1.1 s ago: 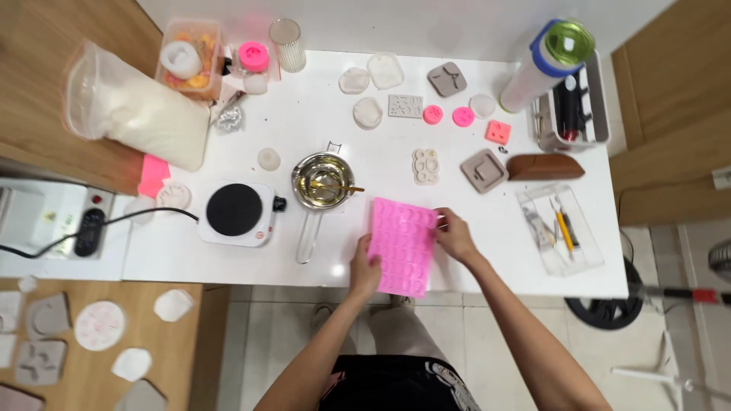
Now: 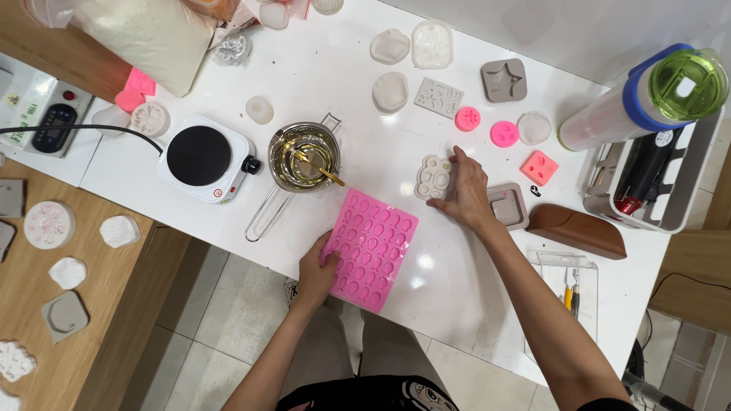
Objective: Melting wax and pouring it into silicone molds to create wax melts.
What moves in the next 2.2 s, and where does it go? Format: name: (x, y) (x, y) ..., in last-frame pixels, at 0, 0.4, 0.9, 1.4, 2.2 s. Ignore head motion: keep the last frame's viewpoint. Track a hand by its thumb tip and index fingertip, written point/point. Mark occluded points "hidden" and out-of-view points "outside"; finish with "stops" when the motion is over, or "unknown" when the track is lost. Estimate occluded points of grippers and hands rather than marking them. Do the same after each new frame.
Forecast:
white scalloped silicone mold: (434, 179) (430, 180) (430, 175) (439, 170) (456, 159)
left hand: (334, 254)/(333, 232) (387, 233)/(381, 203) (423, 190)/(415, 172) (429, 182)/(426, 165) (433, 200)/(431, 182)
right hand: (430, 203)/(456, 149) (453, 182)/(461, 169) (441, 187)/(447, 181) (447, 182)/(455, 178) (464, 188)/(469, 182)

